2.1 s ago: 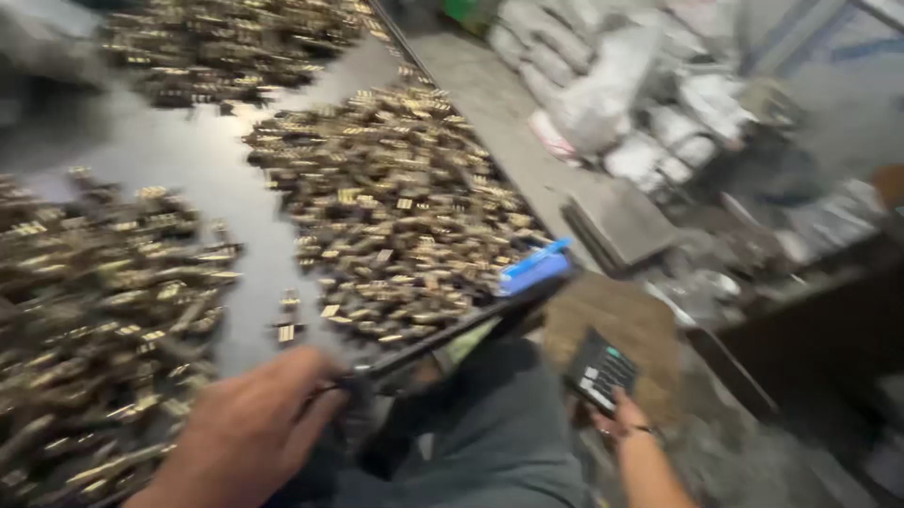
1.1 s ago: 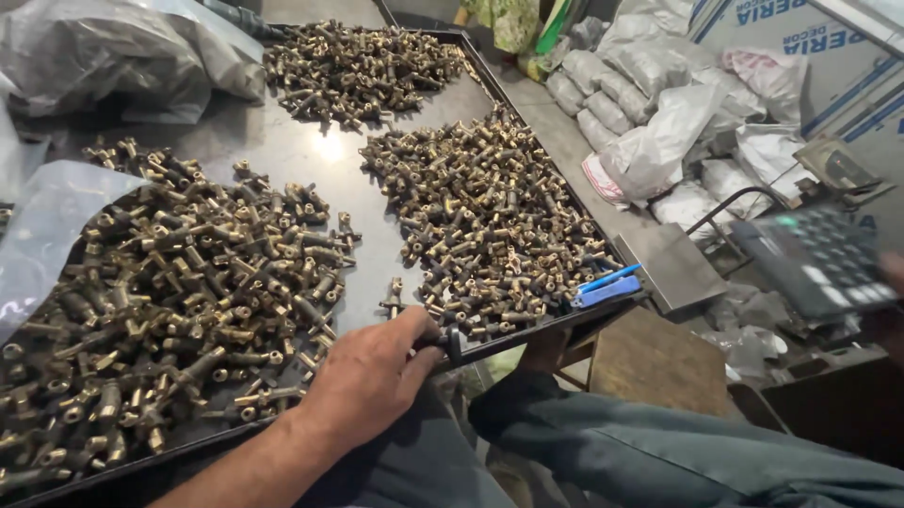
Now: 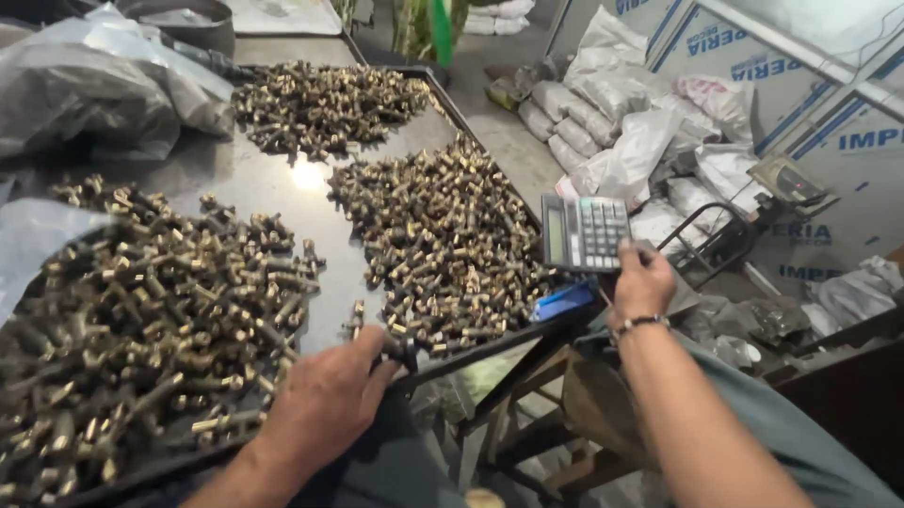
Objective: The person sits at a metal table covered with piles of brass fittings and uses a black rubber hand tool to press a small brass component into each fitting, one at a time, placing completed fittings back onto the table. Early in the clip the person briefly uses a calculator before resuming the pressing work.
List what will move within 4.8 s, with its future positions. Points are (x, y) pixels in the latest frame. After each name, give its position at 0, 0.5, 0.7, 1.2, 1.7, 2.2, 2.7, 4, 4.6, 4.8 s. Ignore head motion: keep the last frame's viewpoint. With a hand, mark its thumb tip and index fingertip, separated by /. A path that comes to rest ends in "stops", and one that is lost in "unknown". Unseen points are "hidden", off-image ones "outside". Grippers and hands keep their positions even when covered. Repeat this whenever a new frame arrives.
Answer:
black calculator: (586, 233) (566, 251) (558, 261) (554, 294) (660, 327) (668, 411) hidden hidden hidden hidden
black rubber knob tool: (404, 353) (406, 341) (399, 349) (394, 393) (396, 382) (398, 370) (400, 358) (404, 251) (409, 262) (414, 280)
brass fitting: (356, 320) (356, 320) (356, 320) (356, 320) (356, 320) (356, 320) (356, 320) (442, 286) (452, 315) (451, 315)
left hand: (395, 368)/(380, 353) (394, 355)/(388, 332) (385, 362)/(377, 344) (378, 404)/(377, 381) (457, 360)/(451, 347) (642, 210)/(655, 217) (463, 335)/(463, 316) (389, 265)/(388, 245) (394, 275)/(393, 256) (397, 287)/(397, 278)
right hand: (625, 242)/(625, 245) (604, 261)/(606, 265) (607, 266)/(606, 268) (591, 287)/(595, 279) (699, 317)/(691, 307) (689, 418)/(693, 424) (686, 311)/(696, 302) (455, 259)/(444, 266) (452, 298)/(441, 294) (448, 299)/(439, 285)

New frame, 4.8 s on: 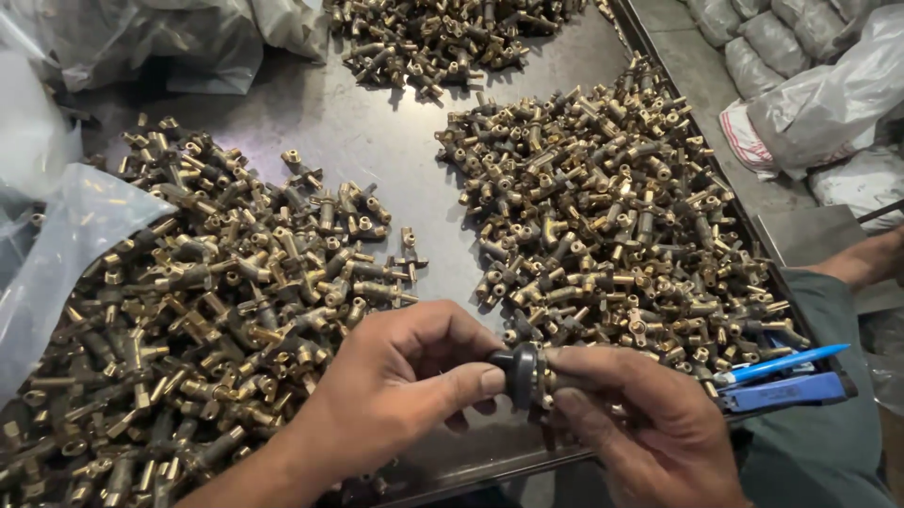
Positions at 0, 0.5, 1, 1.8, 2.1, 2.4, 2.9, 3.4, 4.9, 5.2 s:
black rubber knob tool: (521, 375) (513, 334) (469, 313) (492, 339) (506, 347) (504, 341) (495, 345) (500, 346) (446, 272) (471, 294)
brass fitting: (557, 380) (591, 244) hidden hidden hidden hidden hidden hidden hidden hidden
brass fitting: hidden hidden hidden (599, 298) (574, 321) (554, 320) (555, 337) (536, 346) hidden hidden
brass fitting: hidden hidden hidden hidden hidden hidden hidden hidden (485, 238) (518, 281)
left hand: (494, 385)/(495, 363) (496, 363)/(491, 349) (454, 338)/(447, 314) (468, 363)/(462, 336) (479, 368)/(477, 337) (477, 365)/(475, 333) (471, 368)/(468, 336) (471, 362)/(476, 330) (436, 296)/(420, 272) (447, 313)/(442, 284)
right hand: (567, 397)/(554, 362) (598, 265)/(578, 261) (499, 295)/(489, 281) (607, 302)/(592, 271) (584, 321)/(575, 301) (584, 321)/(571, 314) (583, 344)/(567, 324) (554, 360)/(545, 335) (494, 263)/(496, 245) (533, 288)/(519, 278)

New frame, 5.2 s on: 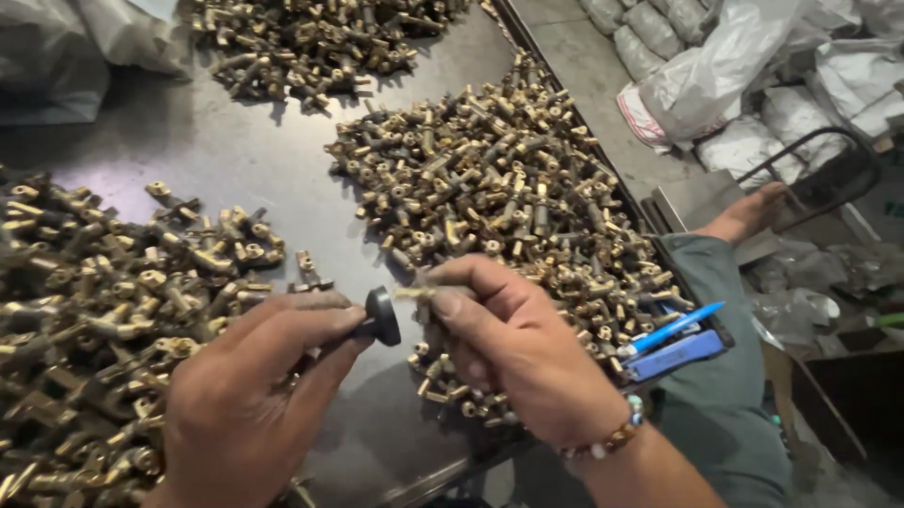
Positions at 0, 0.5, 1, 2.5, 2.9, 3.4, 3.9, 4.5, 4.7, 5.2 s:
black rubber knob tool: (379, 317) (359, 301) (321, 310) (352, 307) (371, 316) (373, 319) (369, 339) (365, 312) (371, 330) (376, 336)
brass fitting: (428, 295) (417, 284) (374, 296) hidden hidden hidden hidden hidden hidden hidden
brass fitting: hidden hidden hidden hidden (416, 294) (421, 300) (394, 338) (386, 227) hidden hidden
left hand: (355, 342)/(345, 313) (348, 331)/(336, 300) (296, 328)/(296, 302) (336, 338)/(321, 312) (348, 348)/(341, 317) (353, 344)/(343, 313) (340, 353)/(349, 329) (361, 335)/(342, 316) (362, 354)/(345, 344) (369, 358)/(352, 347)
right hand: (444, 300)/(430, 291) (425, 287)/(411, 300) (385, 313)/(386, 301) (399, 288)/(423, 271) (429, 266)/(415, 267) (435, 269)/(440, 304) (386, 332)/(423, 326) (415, 176)/(425, 236) (384, 286)/(369, 254) (436, 301)/(445, 269)

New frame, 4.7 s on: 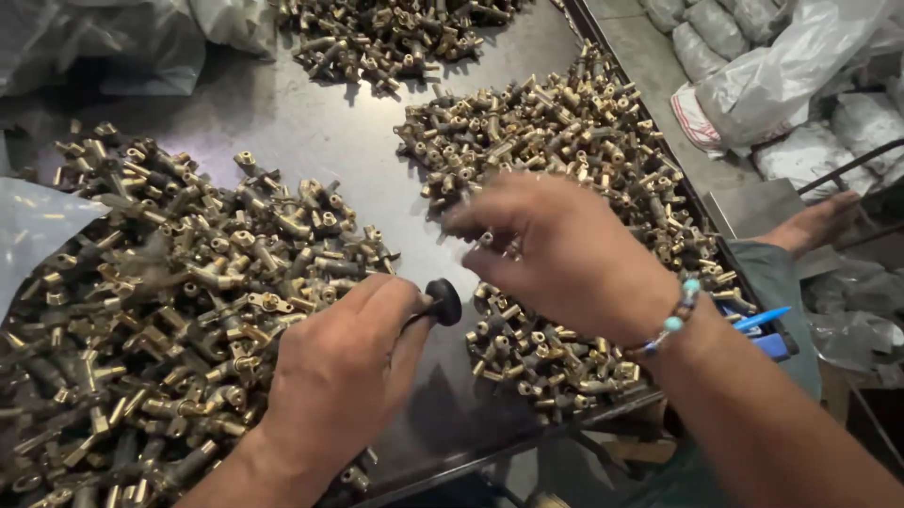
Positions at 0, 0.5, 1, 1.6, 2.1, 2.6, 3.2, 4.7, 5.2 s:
black rubber knob tool: (441, 302) (447, 306) (476, 315) (489, 328) (487, 342) (438, 306) (435, 298) (449, 278) (447, 288)
brass fitting: hidden (489, 251) (508, 310) (516, 317) (518, 322) hidden hidden hidden hidden
brass fitting: hidden hidden hidden hidden hidden hidden (438, 374) (438, 374) (467, 324)
left hand: (431, 324)/(417, 313) (439, 327)/(425, 314) (450, 334)/(449, 307) (453, 348)/(460, 319) (449, 356)/(456, 329) (432, 327)/(417, 315) (424, 321)/(412, 303) (433, 300)/(419, 277) (432, 310)/(418, 285)
right hand: (460, 260)/(446, 230) (495, 284)/(505, 254) (524, 301)/(505, 305) (523, 309)/(516, 327) (526, 328)/(517, 353) (482, 316)/(463, 275) (472, 305)/(487, 291) (462, 454)/(474, 404) (477, 344)/(474, 319)

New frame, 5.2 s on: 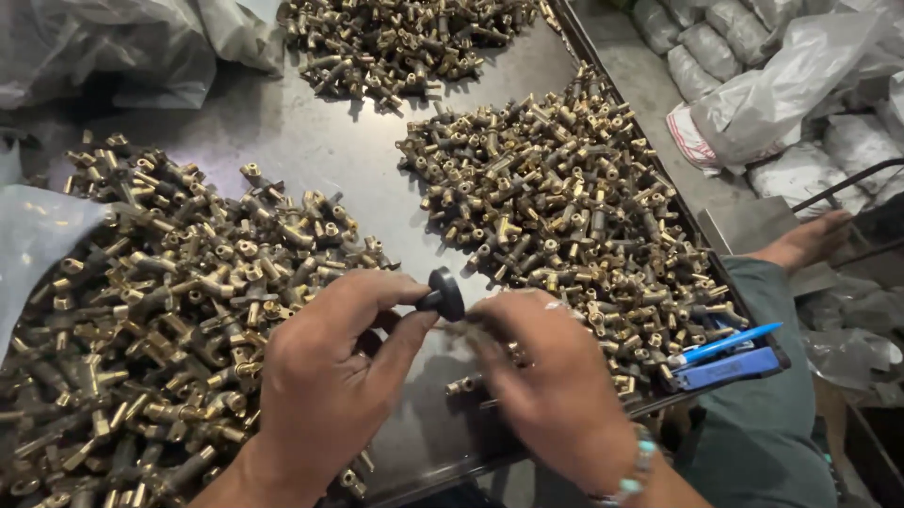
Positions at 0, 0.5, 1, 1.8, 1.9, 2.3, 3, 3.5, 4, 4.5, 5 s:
black rubber knob tool: (444, 295) (475, 319) (484, 333) (466, 334) (445, 326) (454, 303) (480, 337) (477, 346) (456, 328) (468, 327) (487, 345)
brass fitting: (463, 330) (515, 326) (515, 333) (380, 247) hidden hidden hidden hidden hidden hidden hidden
brass fitting: (469, 385) (469, 385) (469, 385) hidden hidden hidden (522, 336) (514, 343) hidden hidden hidden
left hand: (429, 316)/(415, 292) (451, 334)/(451, 307) (458, 350)/(460, 319) (442, 348)/(441, 327) (436, 346)/(430, 326) (438, 327)/(427, 301) (460, 359)/(459, 328) (456, 362)/(461, 335) (440, 351)/(438, 329) (452, 350)/(450, 321) (464, 363)/(465, 336)
right hand: (472, 350)/(470, 326) (539, 326)/(523, 323) (523, 338)/(506, 326) (466, 309)/(478, 227) (429, 348)/(439, 312) (462, 383)/(478, 362) (547, 351)/(543, 326) (532, 366)/(533, 342) (483, 357)/(499, 287) (538, 371)/(535, 347) (543, 349)/(521, 366)

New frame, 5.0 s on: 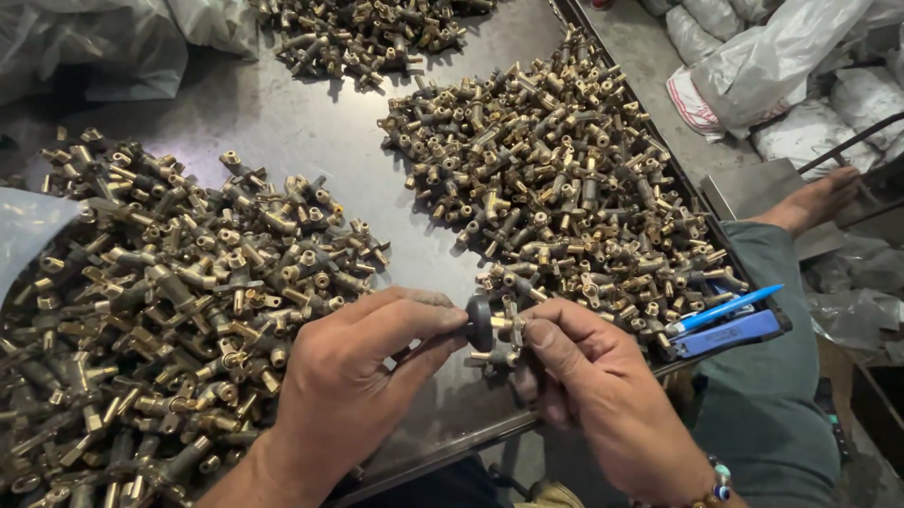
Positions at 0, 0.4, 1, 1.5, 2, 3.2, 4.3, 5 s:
black rubber knob tool: (477, 323) (484, 343) (471, 308) (459, 309) (479, 327) (496, 331) (456, 308) (475, 330)
brass fitting: (511, 325) (516, 343) (568, 257) (201, 328) stops
brass fitting: (494, 361) (494, 361) (494, 361) (492, 357) (527, 326) (539, 325) hidden hidden
brass fitting: hidden hidden hidden hidden hidden hidden (507, 275) (516, 329)
left hand: (455, 343)/(453, 315) (459, 357)/(462, 325) (450, 337)/(448, 315) (440, 330)/(435, 308) (457, 348)/(454, 319) (471, 361)/(472, 333) (441, 335)/(431, 307) (456, 352)/(453, 319)
right hand: (537, 325)/(517, 344) (521, 353)/(500, 343) (565, 270)/(544, 278) (505, 373)/(510, 340) (548, 336)/(534, 315) (573, 312)/(559, 341) (524, 291)/(534, 278) (530, 346)/(525, 320)

